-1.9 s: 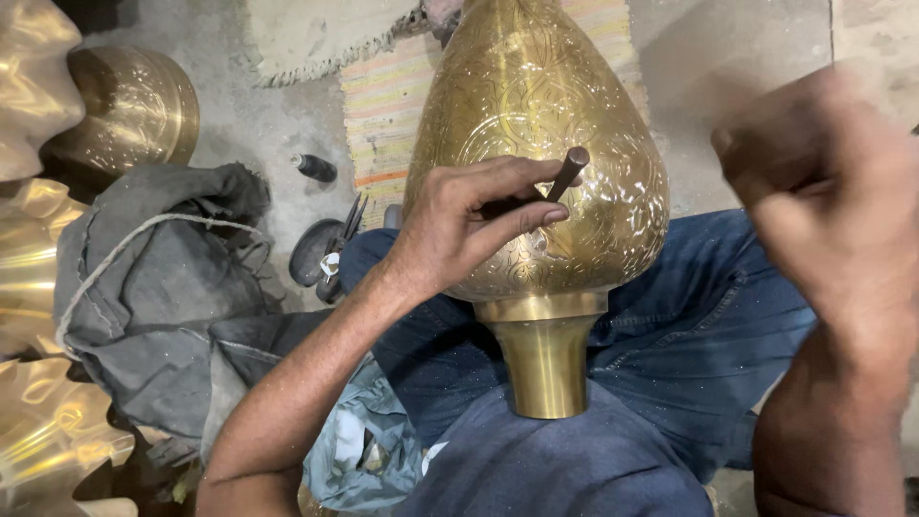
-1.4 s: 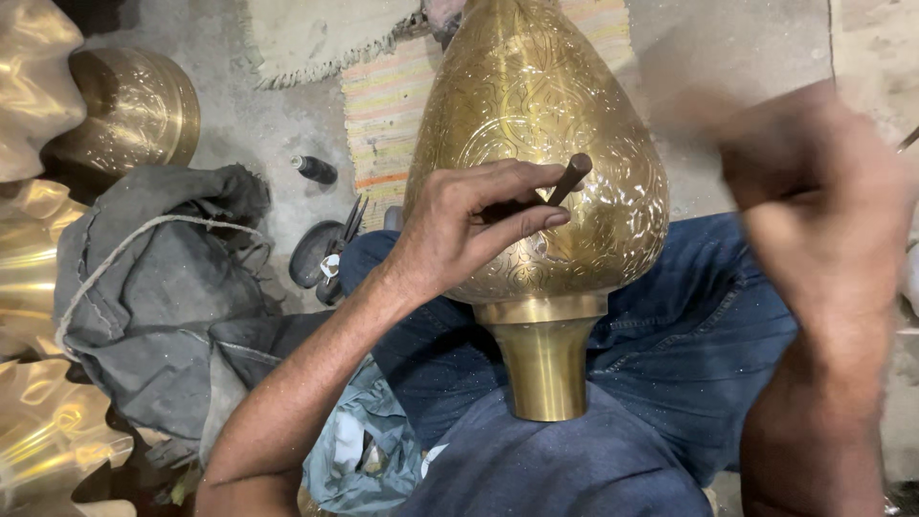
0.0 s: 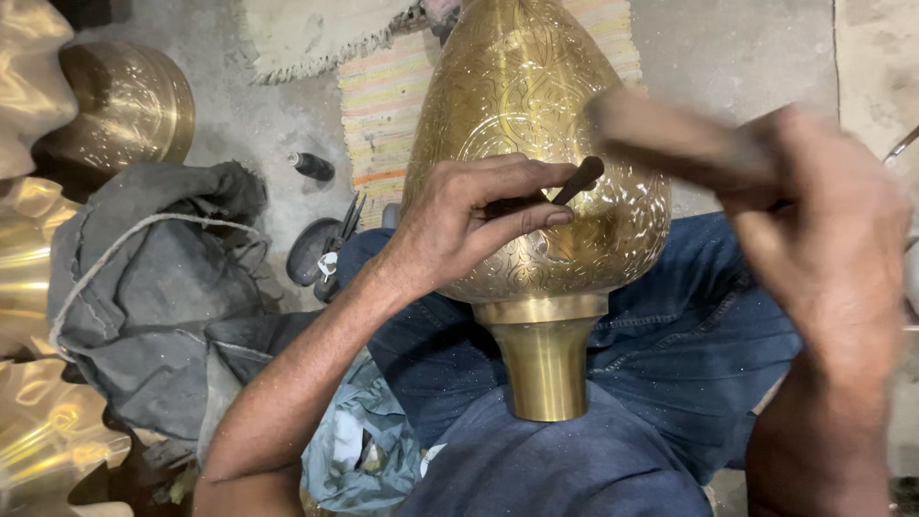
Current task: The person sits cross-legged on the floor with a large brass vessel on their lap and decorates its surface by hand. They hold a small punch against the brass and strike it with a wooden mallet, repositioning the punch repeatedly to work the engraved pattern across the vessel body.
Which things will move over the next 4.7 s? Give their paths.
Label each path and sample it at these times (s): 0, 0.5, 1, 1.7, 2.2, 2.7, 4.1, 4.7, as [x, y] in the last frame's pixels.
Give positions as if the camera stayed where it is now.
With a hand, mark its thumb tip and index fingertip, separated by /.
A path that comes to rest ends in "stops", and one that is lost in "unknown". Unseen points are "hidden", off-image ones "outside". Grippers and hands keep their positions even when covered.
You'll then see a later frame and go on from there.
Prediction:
small metal punch: [574, 185] [578, 187] [560, 189] [564, 188] [530, 154] [550, 165] stops
wooden mallet: [696, 148] [709, 155] [809, 203] [677, 152] [648, 162] [688, 94] [666, 123] [761, 77]
left hand: [553, 223]/[565, 184] [554, 225]/[569, 185] [548, 224]/[551, 185] [549, 224]/[559, 178] [531, 185]/[535, 149] [546, 202]/[550, 158] [541, 205]/[545, 168] [541, 207]/[545, 166]
right hand: [720, 174]/[749, 176] [725, 169]/[754, 162] [743, 161]/[774, 141] [716, 177]/[737, 146] [695, 210]/[717, 170] [737, 147]/[758, 99] [706, 156]/[722, 130] [693, 143]/[718, 116]

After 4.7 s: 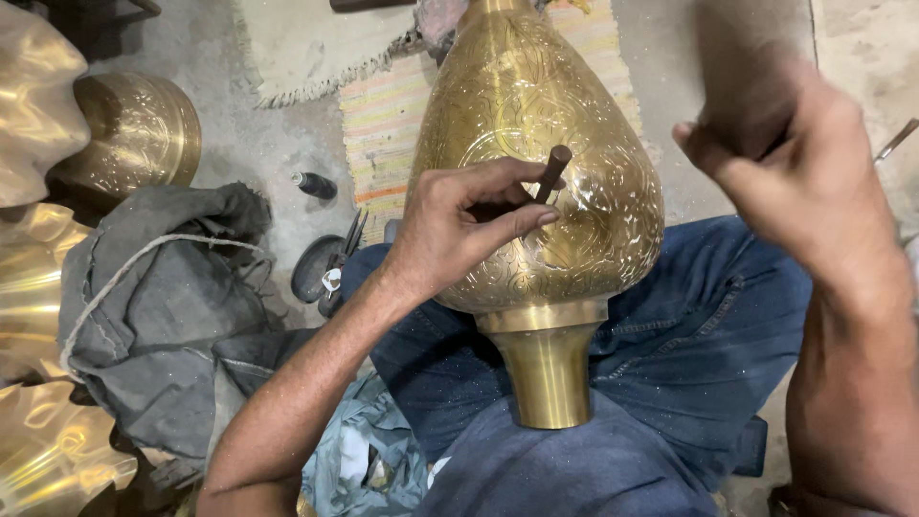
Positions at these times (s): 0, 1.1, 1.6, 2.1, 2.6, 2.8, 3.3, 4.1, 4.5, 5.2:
wooden mallet: [747, 86] [645, 145] [637, 147] [633, 143] [641, 142] [752, 82] [735, 96] [712, 108] [765, 84] [692, 104]
right hand: [685, 150]/[708, 124] [683, 179]/[702, 150] [679, 178]/[693, 148] [681, 177]/[695, 149] [681, 162]/[697, 144] [703, 171]/[711, 137] [700, 173]/[719, 149] [689, 168]/[700, 146] [689, 149]/[698, 153] [678, 143]/[710, 122]

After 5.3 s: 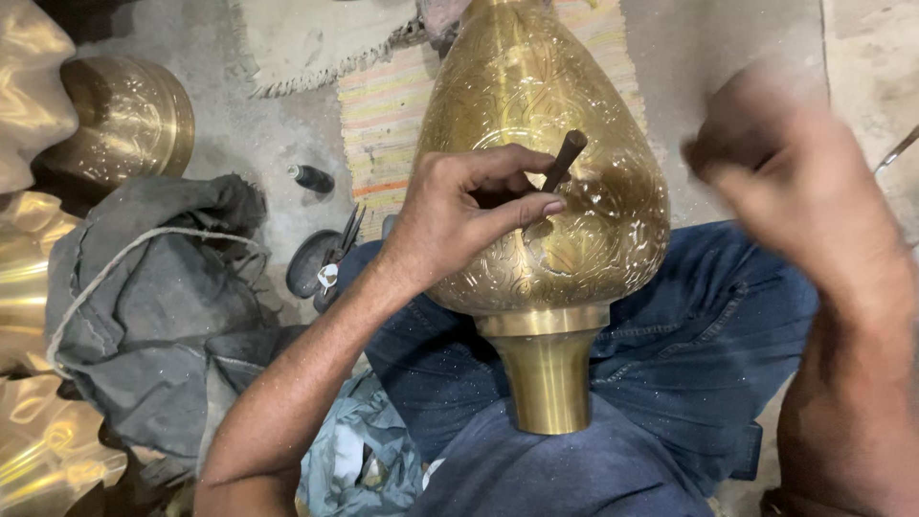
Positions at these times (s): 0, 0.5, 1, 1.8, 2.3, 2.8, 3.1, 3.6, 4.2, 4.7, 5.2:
small metal punch: [561, 164] [559, 171] [392, 232] [381, 207] [469, 231] [530, 198] [559, 186] [562, 169] [576, 164] [582, 168] [581, 174]
wooden mallet: [735, 101] [656, 134] [567, 207] [709, 159] [715, 145] [727, 252] [824, 505] [890, 103] outside [692, 84] [681, 91]
large engraved brass vase: [538, 208] [538, 208] [534, 203] [533, 189] [530, 199] stops
left hand: [548, 205]/[547, 174] [547, 210]/[547, 176] [412, 235]/[403, 218] [392, 209]/[393, 194] [488, 230]/[476, 212] [546, 224]/[523, 184] [567, 226]/[555, 180] [571, 211]/[559, 166] [578, 212]/[568, 162] [581, 213]/[570, 162] [581, 214]/[577, 164]
right hand: [697, 170]/[713, 140] [689, 172]/[714, 139] [542, 283]/[633, 188] [655, 154]/[669, 179] [659, 184]/[712, 169] [676, 305]/[699, 248] [782, 321]/[813, 265] [796, 193]/[834, 127] [699, 85]/[739, 55] [738, 117]/[757, 71] [739, 115]/[766, 72]

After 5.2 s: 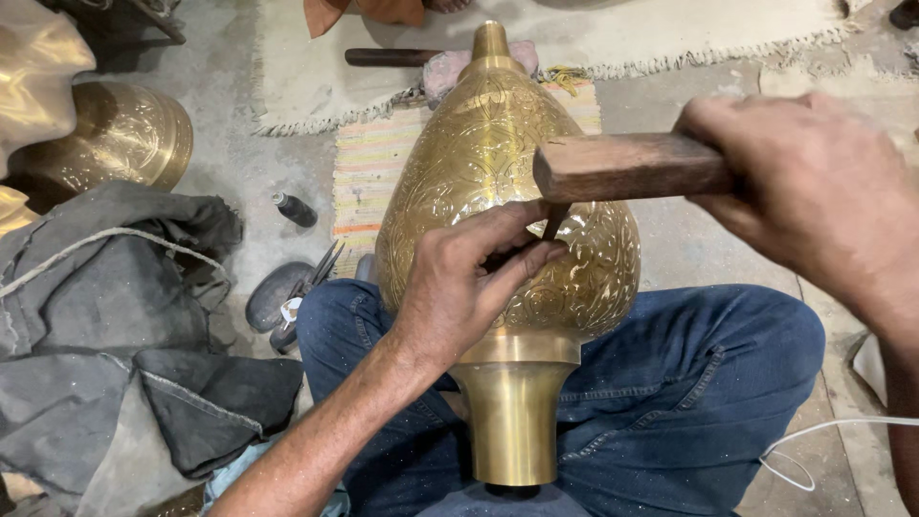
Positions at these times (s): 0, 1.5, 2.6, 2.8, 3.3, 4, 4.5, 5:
wooden mallet: [646, 167] [658, 144] [642, 169] [644, 163] [653, 171] [658, 177] [649, 169] [663, 135]
right hand: [697, 191]/[717, 156] [676, 192]/[700, 146] [689, 199]/[702, 163] [686, 186]/[708, 152] [707, 207]/[711, 169] [699, 199]/[705, 159] [684, 187]/[709, 155] [682, 179]/[706, 139]

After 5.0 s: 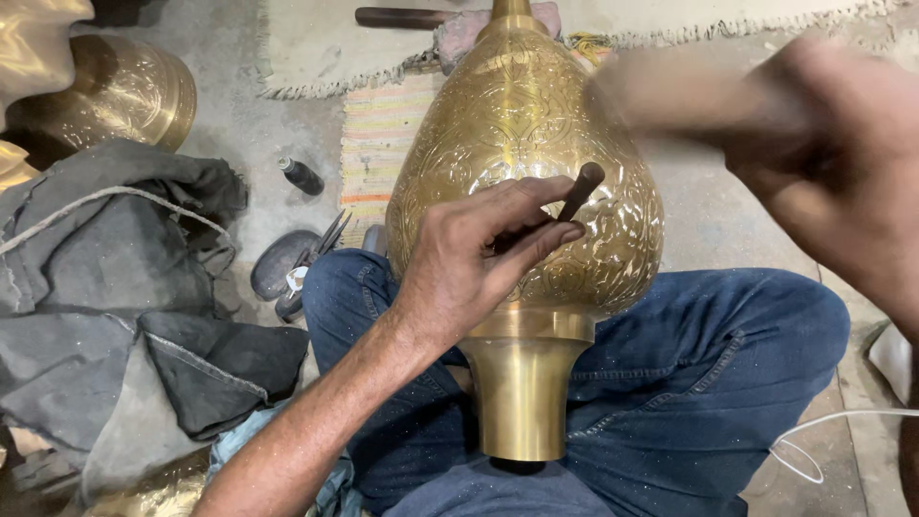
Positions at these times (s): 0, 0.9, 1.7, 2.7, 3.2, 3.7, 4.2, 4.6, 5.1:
small metal punch: [576, 197] [580, 200] [576, 210] [575, 203] [577, 206] [578, 209] [563, 222] [573, 209] [565, 223]
wooden mallet: [704, 103] [709, 126] [811, 99] [784, 121] [802, 96] [722, 135] [670, 172] [704, 128] [673, 169]
left hand: [559, 240]/[562, 194] [560, 242]/[569, 198] [558, 247]/[567, 199] [552, 249]/[563, 206] [557, 250]/[566, 203] [557, 253]/[564, 215] [556, 253]/[561, 209] [554, 257]/[558, 216] [554, 256]/[564, 206]
right hand: [721, 153]/[752, 109] [724, 164]/[755, 132] [729, 141]/[753, 142] [718, 179]/[748, 164] [715, 154]/[735, 151] [704, 186]/[731, 145] [696, 183]/[715, 149] [702, 189]/[724, 151] [708, 165]/[736, 153]

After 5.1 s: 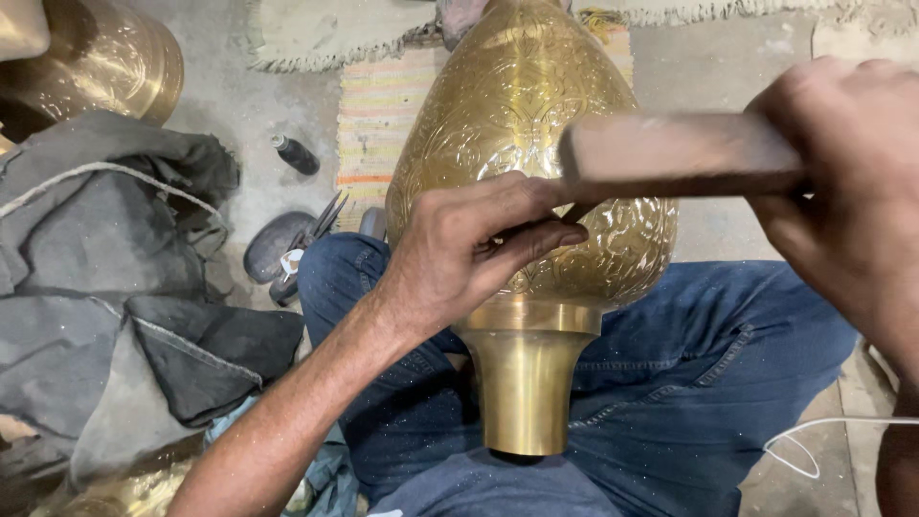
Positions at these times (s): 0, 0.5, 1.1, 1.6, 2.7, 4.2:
small metal punch: [577, 211] [580, 207] [476, 112] [601, 162] [600, 155] [604, 153]
wooden mallet: [692, 155] [775, 93] [659, 160] [659, 118] [825, 77] [788, 83]
left hand: [564, 246]/[576, 194] [557, 246]/[570, 203] [509, 162]/[499, 117] [594, 207]/[596, 151] stops
right hand: [731, 152]/[762, 140] [731, 151]/[789, 114] [707, 180]/[721, 159] [688, 185]/[703, 107] [731, 139]/[770, 114] [755, 135]/[795, 114]

